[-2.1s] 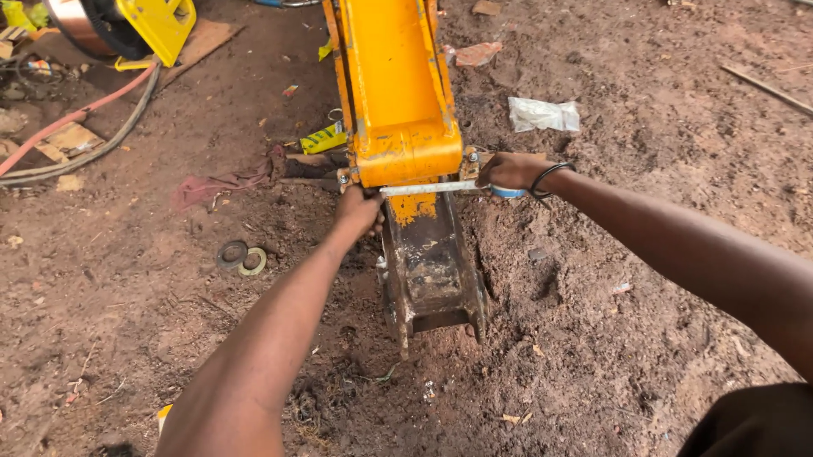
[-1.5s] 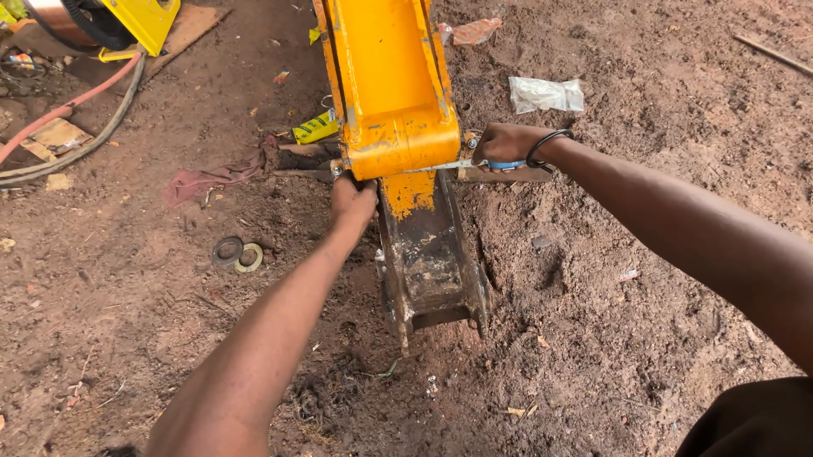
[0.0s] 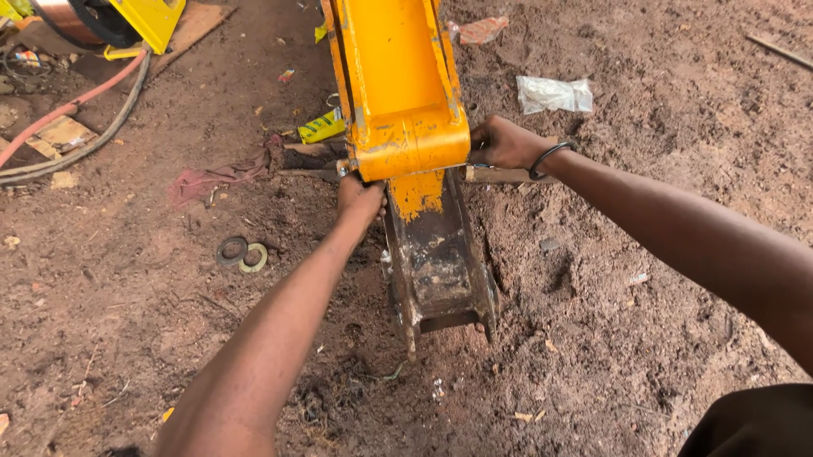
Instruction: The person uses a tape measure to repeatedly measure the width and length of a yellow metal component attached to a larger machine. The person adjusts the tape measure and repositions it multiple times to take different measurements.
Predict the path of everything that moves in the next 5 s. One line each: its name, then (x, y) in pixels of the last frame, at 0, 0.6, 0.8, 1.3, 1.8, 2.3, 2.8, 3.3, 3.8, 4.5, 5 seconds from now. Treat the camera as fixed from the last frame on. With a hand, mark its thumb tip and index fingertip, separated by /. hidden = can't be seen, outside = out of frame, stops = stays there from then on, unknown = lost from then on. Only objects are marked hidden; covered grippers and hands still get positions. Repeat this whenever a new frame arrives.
blue and white tape measure: (480, 165) (483, 276) (494, 367) (489, 363) (477, 363) (473, 360) (497, 338) (483, 339) (485, 344) (487, 348) (487, 350)
left hand: (381, 188)/(381, 180) (405, 320)/(400, 316) (397, 390)/(395, 381) (407, 377)/(397, 372) (389, 367)/(390, 364) (393, 367)/(395, 369) (392, 368)/(398, 364) (393, 366)/(397, 365) (395, 367)/(397, 371) (403, 369)/(403, 366) (388, 369)/(399, 366)
right hand: (466, 161)/(459, 155) (510, 279)/(513, 293) (510, 360)/(526, 378) (501, 365)/(497, 362) (482, 367)/(492, 382) (481, 363)/(493, 375) (514, 340)/(510, 346) (497, 341)/(503, 347) (495, 350)/(504, 352) (497, 353)/(507, 355) (500, 350)/(511, 354)

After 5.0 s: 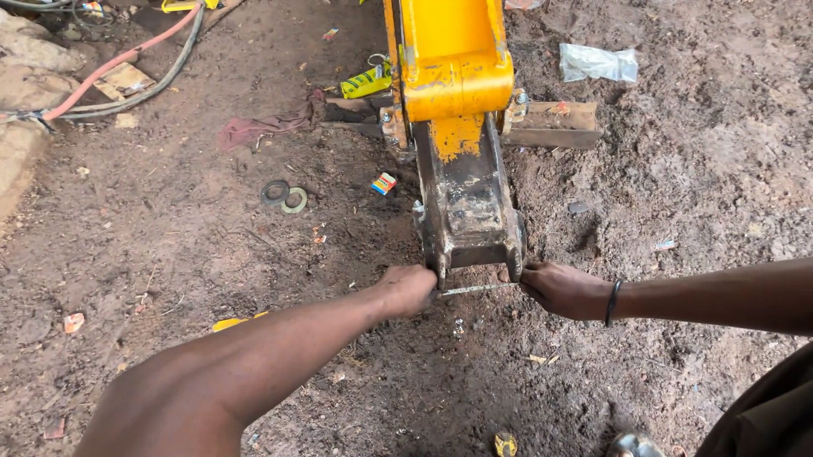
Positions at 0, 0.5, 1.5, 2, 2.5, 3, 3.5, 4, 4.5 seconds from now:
blue and white tape measure: (511, 286) (513, 285) (535, 300) (537, 302) (539, 304) (540, 304) (550, 314) (618, 268) (605, 238)
left hand: (417, 293)/(427, 293) (413, 288)/(421, 289) (408, 284)/(418, 294) (403, 283)/(414, 289) (407, 284)/(415, 289) (414, 298)/(407, 307) (408, 329)/(394, 327) (379, 315)/(368, 317) (380, 304)/(377, 308)
right hand: (523, 288)/(533, 294) (524, 285)/(533, 294) (524, 285)/(540, 294) (528, 287)/(542, 293) (527, 286)/(541, 294) (526, 286)/(541, 293) (528, 304)/(535, 311) (604, 259)/(600, 259) (620, 234)/(625, 235)

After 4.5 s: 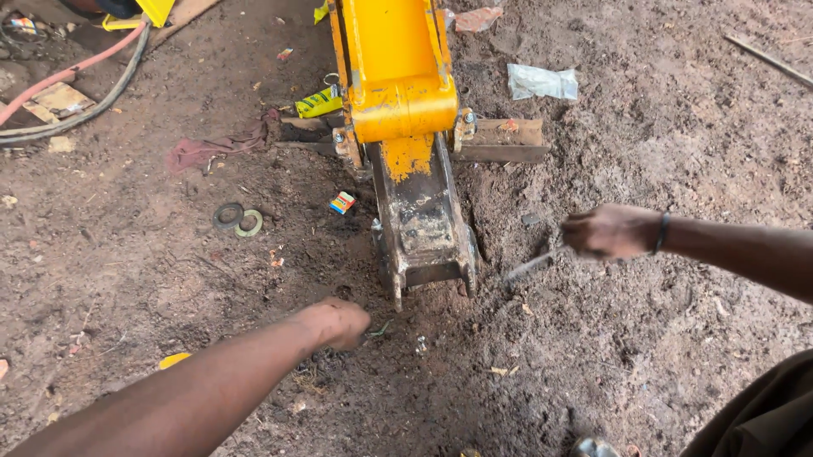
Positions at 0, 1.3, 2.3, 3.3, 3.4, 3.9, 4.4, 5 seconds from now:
blue and white tape measure: (559, 251) (491, 253) (495, 249) (486, 261) (486, 259) (568, 244) (577, 248) (550, 251)
left hand: (342, 332)/(339, 336) (382, 272)/(387, 268) (377, 272)/(378, 274) (357, 272)/(370, 257) (357, 272)/(367, 271) (307, 269)/(314, 287) (315, 256)/(319, 273) (358, 262)/(360, 272)
right hand: (572, 248)/(577, 248) (487, 262)/(487, 260) (494, 259)/(487, 249) (479, 271)/(483, 272) (477, 269)/(484, 270) (545, 250)/(544, 251) (550, 239)/(547, 252) (526, 241)/(524, 250)

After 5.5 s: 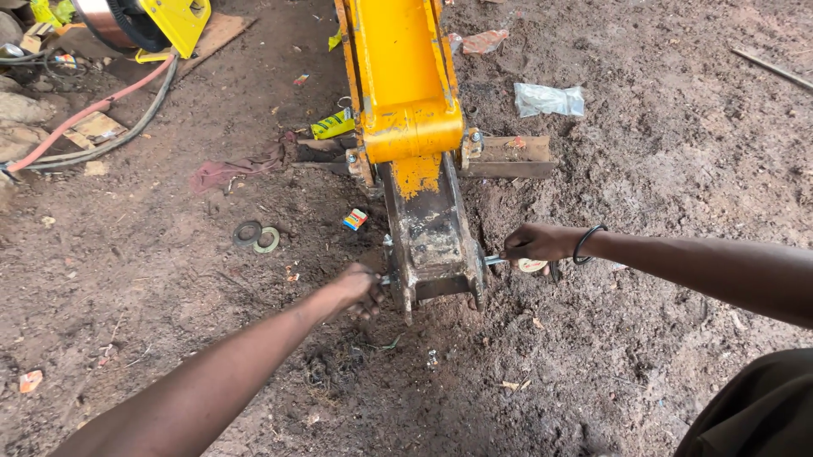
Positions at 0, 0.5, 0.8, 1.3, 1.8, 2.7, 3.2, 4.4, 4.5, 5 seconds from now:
blue and white tape measure: (531, 264) (523, 265) (521, 264) (512, 264) (511, 268) (510, 281) (516, 278) (511, 276) (511, 277) (498, 268)
left hand: (373, 281)/(381, 286) (385, 277)/(389, 280) (383, 278)/(388, 281) (381, 283)/(387, 281) (383, 279)/(392, 283) (382, 290)/(389, 282) (378, 290)/(382, 284) (384, 295)/(385, 291) stops
right hand: (503, 256)/(510, 268) (501, 250)/(495, 253) (500, 251)/(494, 253) (494, 250)/(484, 254) (494, 268)/(492, 269) (485, 268)/(492, 282) (494, 272)/(492, 277) (491, 267)/(495, 273) (490, 269)/(493, 275) (495, 262)/(497, 261)

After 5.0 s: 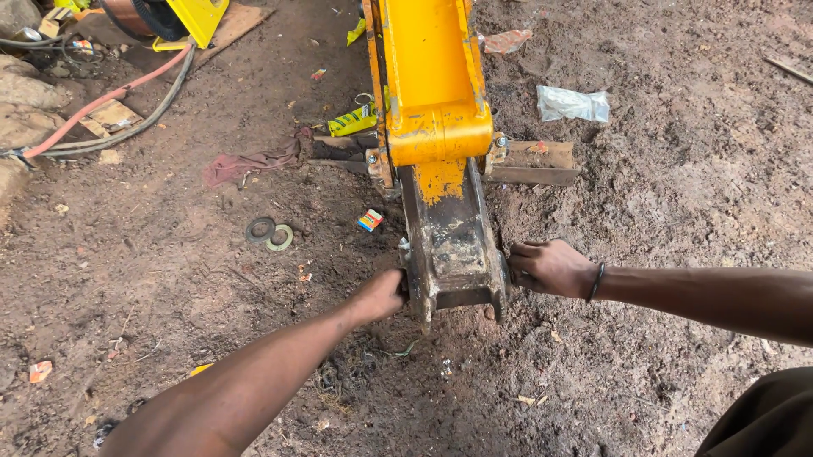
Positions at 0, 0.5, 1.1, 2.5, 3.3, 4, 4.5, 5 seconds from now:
blue and white tape measure: (518, 274) (519, 271) (519, 272) (558, 279) (605, 236) (759, 239) (615, 263) (573, 262)
left hand: (395, 299)/(401, 292) (398, 289)/(394, 290) (411, 287)/(412, 292) (395, 255)/(407, 231) (473, 259)/(470, 251) (295, 315)/(288, 310) (352, 300)/(352, 299) (382, 286)/(388, 283)
right hand: (515, 268)/(517, 267) (511, 279)/(511, 269) (507, 274)/(507, 274) (532, 272)/(541, 284) (568, 243)/(555, 244) (708, 252)/(723, 263) (577, 264)/(579, 281) (540, 262)/(552, 277)

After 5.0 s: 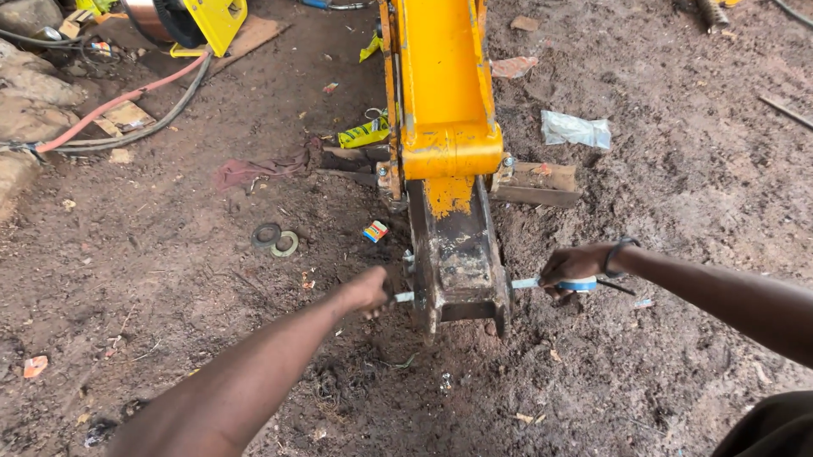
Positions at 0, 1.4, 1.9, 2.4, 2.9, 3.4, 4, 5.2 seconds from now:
blue and white tape measure: (575, 284) (541, 298) (543, 311) (543, 294) (538, 301) (528, 302) stops
left hand: (384, 298)/(390, 295) (397, 297)/(404, 289) (398, 298)/(400, 289) (391, 283)/(399, 293) (393, 302)/(394, 292) (404, 300)/(402, 300) (399, 298)/(405, 297) (404, 301)/(413, 298)
right hand: (542, 283)/(554, 298) (517, 289)/(507, 290) (518, 294)/(516, 302) (512, 290)/(515, 305) (510, 296)/(510, 307) stops

